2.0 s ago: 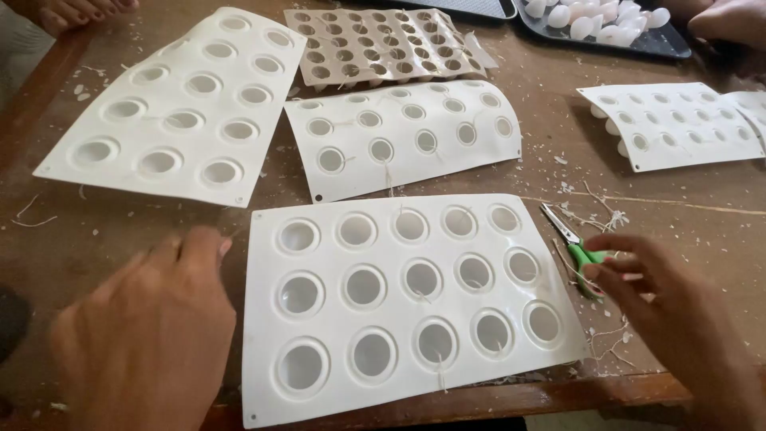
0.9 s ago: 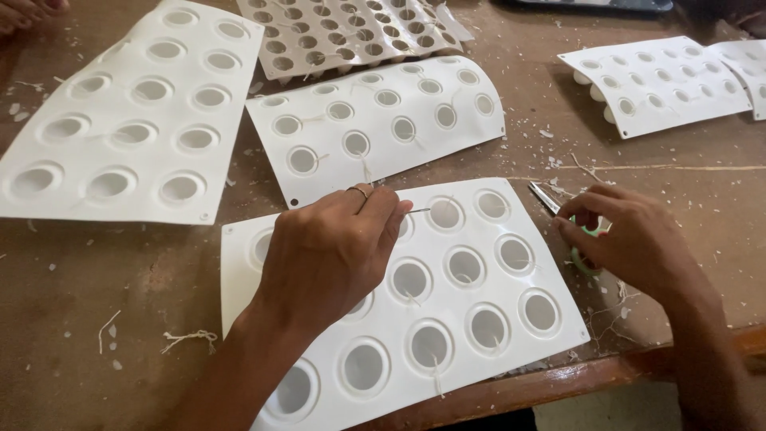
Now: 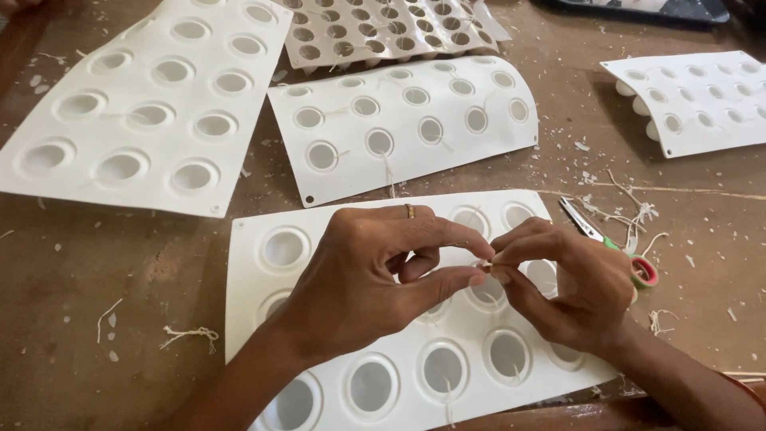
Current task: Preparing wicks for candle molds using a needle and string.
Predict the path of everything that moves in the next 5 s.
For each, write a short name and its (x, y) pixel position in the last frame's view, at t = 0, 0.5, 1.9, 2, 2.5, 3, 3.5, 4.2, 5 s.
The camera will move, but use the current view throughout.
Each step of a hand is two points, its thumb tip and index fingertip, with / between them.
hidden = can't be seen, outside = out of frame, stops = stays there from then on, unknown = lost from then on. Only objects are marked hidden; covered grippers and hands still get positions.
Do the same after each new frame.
short white wick string: (483, 265) (485, 267) (483, 273) (483, 274) (483, 277) (481, 284) (476, 298) (482, 297) (486, 284)
left hand: (475, 285)/(483, 249) (470, 268)/(468, 250) (469, 296)/(470, 262) (465, 296)/(474, 265) (467, 275)/(456, 265) (470, 275)/(459, 273) (472, 274)/(458, 272) (485, 273)/(469, 274) (473, 283)/(469, 268)
right hand: (500, 267)/(511, 247) (484, 270)/(490, 244) (489, 277)/(512, 271) (488, 277)/(511, 272) (484, 277)/(508, 277) (478, 282)/(501, 284) (487, 293)/(500, 268) (484, 284)/(496, 273) (488, 288)/(500, 261)

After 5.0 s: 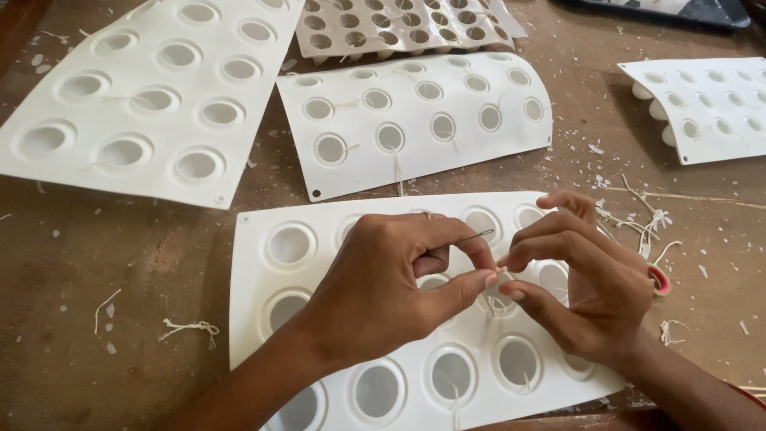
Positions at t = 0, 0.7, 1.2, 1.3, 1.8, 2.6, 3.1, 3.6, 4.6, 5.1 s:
thin metal needle: (475, 236) (479, 243) (473, 234) (474, 236) (471, 235) (473, 259) (482, 251) (481, 232) (487, 236) (474, 227)
right hand: (499, 288)/(512, 261) (512, 268)/(515, 258) (506, 268)/(515, 254) (506, 270)/(513, 255) (510, 284)/(514, 257) (505, 274)/(515, 255) (503, 274)/(511, 258) (497, 273)/(507, 257) (505, 280)/(508, 257) (507, 279)/(508, 260)

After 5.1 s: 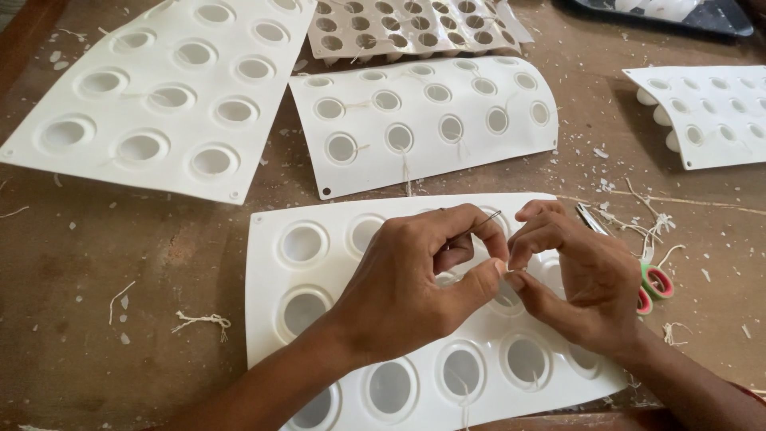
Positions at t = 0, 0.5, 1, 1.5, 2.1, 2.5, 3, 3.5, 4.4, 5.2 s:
thin metal needle: (482, 224) (445, 238) (465, 227) (452, 211) (449, 218) (459, 222) (455, 219) (453, 204) (327, 104) (437, 211)
short white wick string: (506, 272) (501, 257) (470, 296) (480, 244) (502, 268) (516, 267) (511, 256) (510, 248) (599, 187) (528, 225)
left hand: (494, 274)/(484, 266) (481, 270)/(497, 243) (494, 263)/(479, 258) (478, 239)/(469, 246) (495, 267)/(489, 251) (506, 274)/(501, 262) (496, 268)/(493, 256) (491, 257)/(487, 251) (389, 137)/(388, 135) (441, 225)/(448, 210)
right hand: (513, 277)/(514, 258) (512, 276)/(516, 258) (555, 247)/(553, 239) (473, 299)/(480, 297) (509, 260)/(513, 241) (504, 270)/(505, 251) (502, 271)/(511, 247) (520, 260)/(524, 245) (603, 191)/(595, 192) (527, 238)/(530, 231)

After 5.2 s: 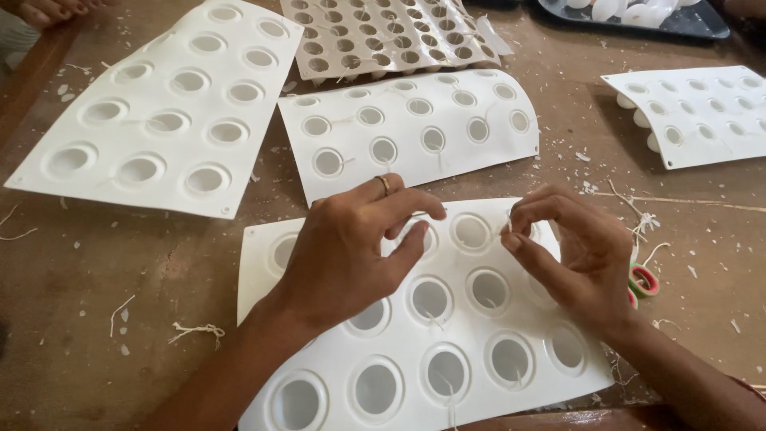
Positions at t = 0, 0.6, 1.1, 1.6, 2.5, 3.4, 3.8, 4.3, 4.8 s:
thin metal needle: (419, 214) (445, 237) hidden hidden (356, 167) (440, 230) (439, 224) (453, 229) (433, 227)
short white wick string: (510, 225) (496, 267) (479, 241) (485, 259) (481, 213) (486, 268) (482, 263) (478, 268) (487, 260)
left hand: (424, 228)/(429, 213) (490, 272)/(487, 252) (465, 238)/(454, 230) (479, 259)/(468, 253) (425, 202)/(414, 208) (475, 269)/(466, 268) (478, 272)/(458, 268) (474, 258)/(456, 274) (479, 277)/(484, 243)
right hand: (510, 238)/(512, 231) (494, 274)/(497, 266) (507, 264)/(507, 251) (491, 273)/(486, 263) (542, 228)/(540, 229) (486, 281)/(480, 246) (488, 274)/(487, 261) (490, 273)/(487, 262) (501, 268)/(501, 264)

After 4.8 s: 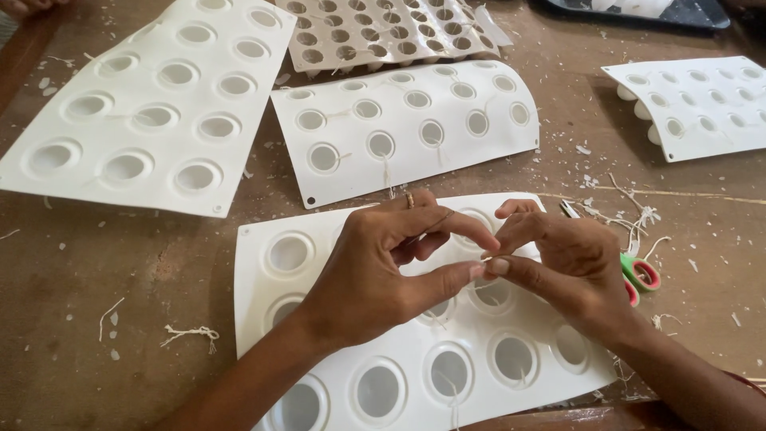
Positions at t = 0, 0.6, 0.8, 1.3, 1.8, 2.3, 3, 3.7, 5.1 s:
thin metal needle: (431, 227) (428, 222) (427, 220) (418, 212) (406, 192) (395, 179) (388, 182) (407, 195) (460, 241)
short white wick string: (485, 260) (486, 265) (487, 266) (490, 259) (484, 244) (480, 224) (463, 229) (467, 237) (479, 238)
left hand: (477, 277)/(483, 243) (475, 276)/(473, 254) (478, 276)/(474, 254) (477, 263)/(459, 252) (464, 241)/(440, 238) (449, 224)/(433, 227) (444, 224)/(430, 225) (460, 240)/(444, 242) (477, 265)/(447, 268)
right hand: (499, 268)/(499, 264) (492, 278)/(494, 269) (493, 279)/(495, 270) (500, 273)/(502, 260) (511, 253)/(517, 249) (510, 233)/(513, 231) (530, 182)/(532, 173) (468, 239)/(471, 227) (485, 239)/(493, 226)

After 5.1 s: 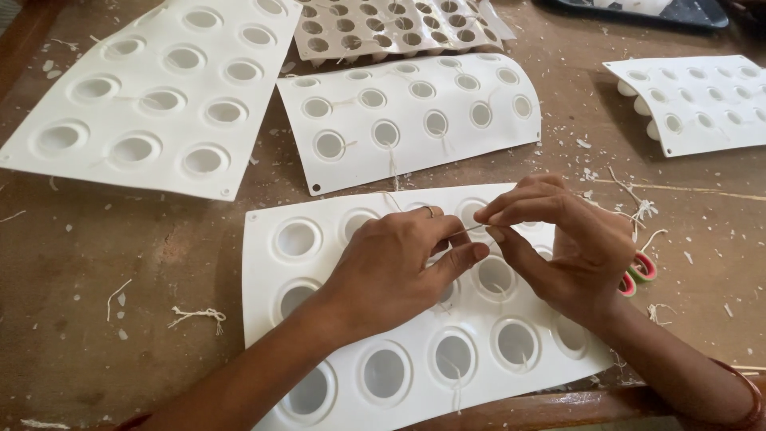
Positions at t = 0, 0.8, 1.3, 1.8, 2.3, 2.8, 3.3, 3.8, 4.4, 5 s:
thin metal needle: (468, 230) (483, 218) (488, 217) (474, 209) (434, 210) (425, 208) (426, 207) (439, 202) (453, 197) (479, 211)
short white wick string: (488, 226) (512, 241) (508, 244) (495, 220) (483, 228) (481, 237) (477, 227) (478, 231) (492, 209) (494, 209)
left hand: (486, 254)/(454, 257) (473, 235)/(479, 229) (470, 232)/(481, 229) (463, 221)/(472, 230) (482, 243)/(476, 227) (471, 232)/(469, 231) (470, 227)/(464, 233) (469, 223)/(462, 235) (447, 209)/(479, 210) (464, 227)/(465, 224)
right hand: (493, 227)/(502, 215) (524, 219)/(530, 207) (511, 221)/(514, 214) (503, 228)/(505, 220) (493, 235)/(493, 225) (485, 253)/(488, 213) (485, 235)/(488, 219) (483, 234)/(490, 219) (502, 222)/(504, 206) (506, 218)/(506, 200)

